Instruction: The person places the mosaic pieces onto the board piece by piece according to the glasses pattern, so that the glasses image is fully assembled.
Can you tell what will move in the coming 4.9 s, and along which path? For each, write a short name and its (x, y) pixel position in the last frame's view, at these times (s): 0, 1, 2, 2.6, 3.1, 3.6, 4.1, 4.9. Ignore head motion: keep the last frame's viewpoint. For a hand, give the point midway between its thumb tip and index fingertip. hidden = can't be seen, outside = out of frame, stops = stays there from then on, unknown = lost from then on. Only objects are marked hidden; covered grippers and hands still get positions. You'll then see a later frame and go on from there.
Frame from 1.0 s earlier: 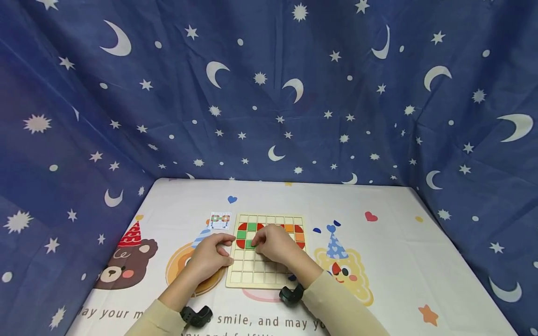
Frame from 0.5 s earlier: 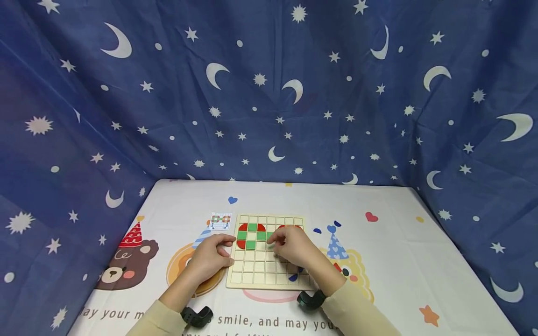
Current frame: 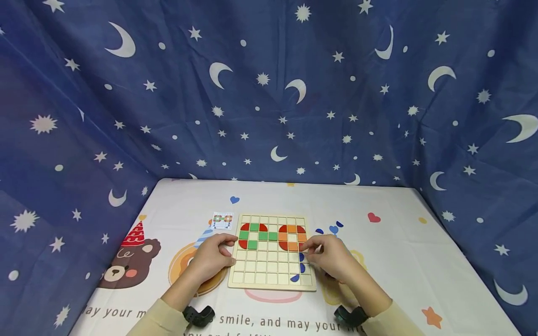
red quarter-circle mosaic piece: (339, 269) (338, 269) (327, 264) (325, 263) (312, 255) (285, 245) (269, 240) (262, 245)
right hand: (305, 254) (336, 268) (327, 264) (321, 265) (307, 257) (284, 248) (266, 244) (261, 246)

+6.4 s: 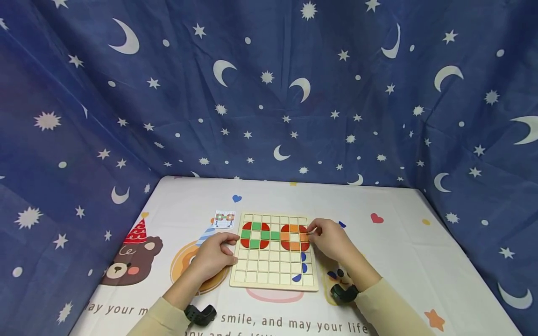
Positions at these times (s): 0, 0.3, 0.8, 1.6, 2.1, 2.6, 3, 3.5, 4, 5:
blue semicircle mosaic piece: (342, 224) (342, 224) (342, 224) (338, 226) (328, 230) (308, 234) (285, 242) (255, 253) (247, 254) (246, 254)
right hand: (307, 235) (325, 232) (341, 224) (336, 227) (327, 231) (306, 235) (283, 243) (254, 255) (246, 258) (245, 254)

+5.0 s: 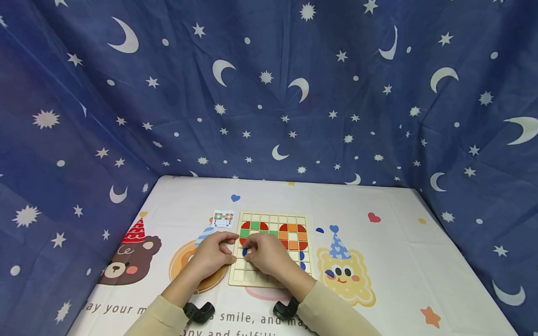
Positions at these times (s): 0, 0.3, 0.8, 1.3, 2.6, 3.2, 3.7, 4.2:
right hand: (243, 253) (243, 252) (244, 252) (260, 253) (319, 233) (316, 233) stops

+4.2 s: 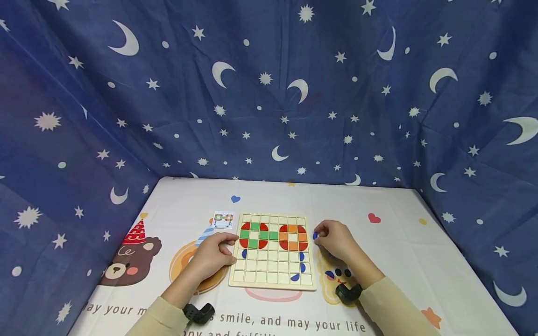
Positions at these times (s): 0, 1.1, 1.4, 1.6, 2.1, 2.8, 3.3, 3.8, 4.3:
blue semicircle mosaic piece: (315, 236) (255, 259) (244, 263) stops
right hand: (314, 237) (254, 261) (244, 264) (242, 266) (242, 266) (249, 264) (270, 262) (301, 264) (323, 268)

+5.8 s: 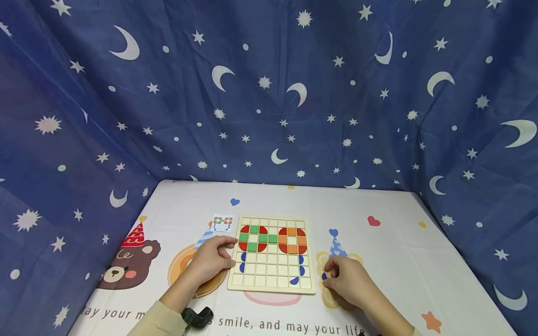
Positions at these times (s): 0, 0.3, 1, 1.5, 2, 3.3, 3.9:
blue semicircle mosaic piece: (324, 276) (321, 275) (289, 273) (252, 276) (247, 279) (246, 280) hidden
right hand: (323, 278) (323, 279) (290, 276) (255, 279) (251, 283) (250, 281) unknown

